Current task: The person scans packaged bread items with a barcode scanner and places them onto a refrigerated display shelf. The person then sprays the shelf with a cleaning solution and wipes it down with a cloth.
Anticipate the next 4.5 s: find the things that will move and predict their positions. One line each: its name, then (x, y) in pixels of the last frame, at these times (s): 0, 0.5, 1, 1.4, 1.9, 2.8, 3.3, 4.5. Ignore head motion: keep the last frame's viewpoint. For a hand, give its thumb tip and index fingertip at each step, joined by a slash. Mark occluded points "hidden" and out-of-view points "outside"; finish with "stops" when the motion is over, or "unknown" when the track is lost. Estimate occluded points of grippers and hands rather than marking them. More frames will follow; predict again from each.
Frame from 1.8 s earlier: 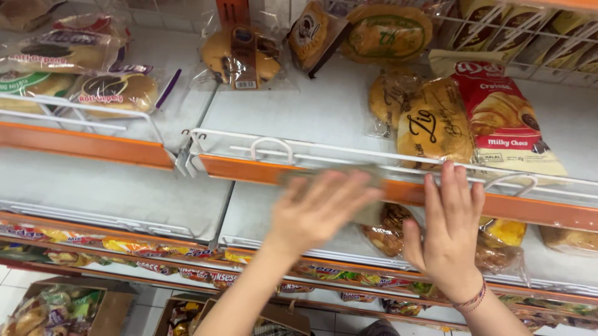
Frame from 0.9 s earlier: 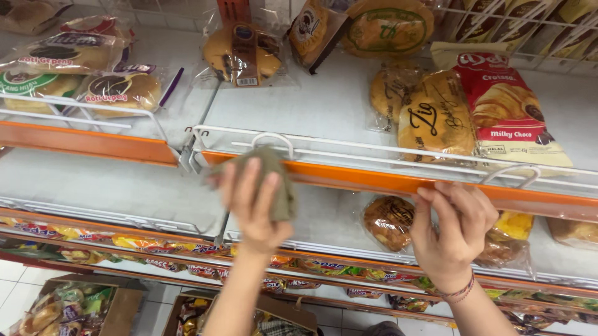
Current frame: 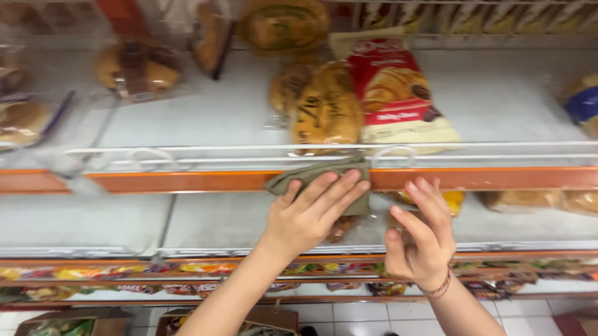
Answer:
olive green cloth: (322, 182) (516, 181) outside outside (597, 179) outside outside (535, 186)
left hand: (341, 200)/(362, 176) (514, 203)/(586, 180) outside outside (593, 191)/outside outside outside (551, 200)/(597, 172)
right hand: (393, 224)/(395, 207) (584, 241)/(593, 221) outside outside outside outside outside outside

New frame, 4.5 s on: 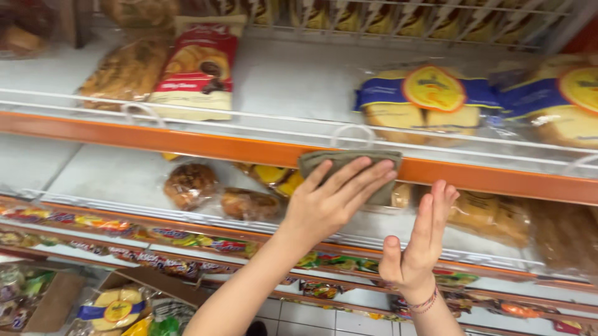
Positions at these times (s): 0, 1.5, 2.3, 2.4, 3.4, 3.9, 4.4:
olive green cloth: (350, 173) (48, 126) (193, 240) (201, 243) (201, 255) (160, 239) (155, 228)
round brown bun in clear wrapper: (250, 204) (250, 204) (250, 204) (250, 204) (219, 213) (217, 217) (191, 224)
left hand: (368, 189)/(394, 164) (79, 144)/(32, 113) (174, 242)/(199, 230) (183, 244)/(208, 233) (173, 253)/(216, 243) (135, 250)/(175, 235) (136, 234)/(171, 228)
right hand: (392, 233)/(429, 194) (151, 191)/(148, 150) (277, 222)/(294, 207) (283, 221)/(301, 205) (284, 214)/(292, 205) (244, 242)/(260, 205) (242, 242)/(248, 205)

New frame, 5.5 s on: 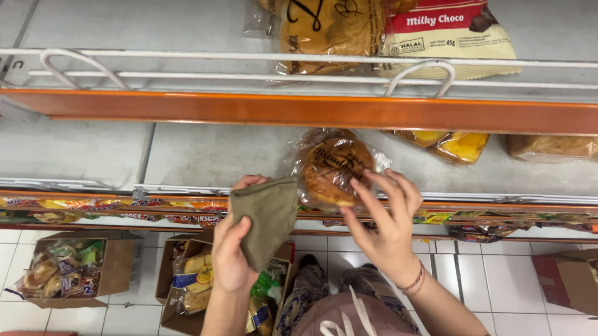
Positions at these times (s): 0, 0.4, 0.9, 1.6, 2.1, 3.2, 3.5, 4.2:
olive green cloth: (265, 218) (293, 217) (291, 209) (277, 191) (242, 186) (245, 185) (305, 193) (355, 195)
round brown bun in clear wrapper: (336, 171) (343, 157) (348, 148) (341, 146) stops
left hand: (246, 219)/(258, 177) (279, 218)/(305, 190) (275, 208)/(300, 175) (301, 219)/(292, 189) (256, 186)/(236, 179) (264, 187)/(232, 178) (315, 202)/(329, 192) (363, 210)/(381, 196)
right hand: (344, 208)/(354, 182) (357, 192)/(354, 178) (374, 177)/(372, 164) (352, 201)/(344, 181) (321, 215)/(311, 189) (325, 212)/(317, 180) (351, 222)/(343, 197) (396, 228)/(387, 215)

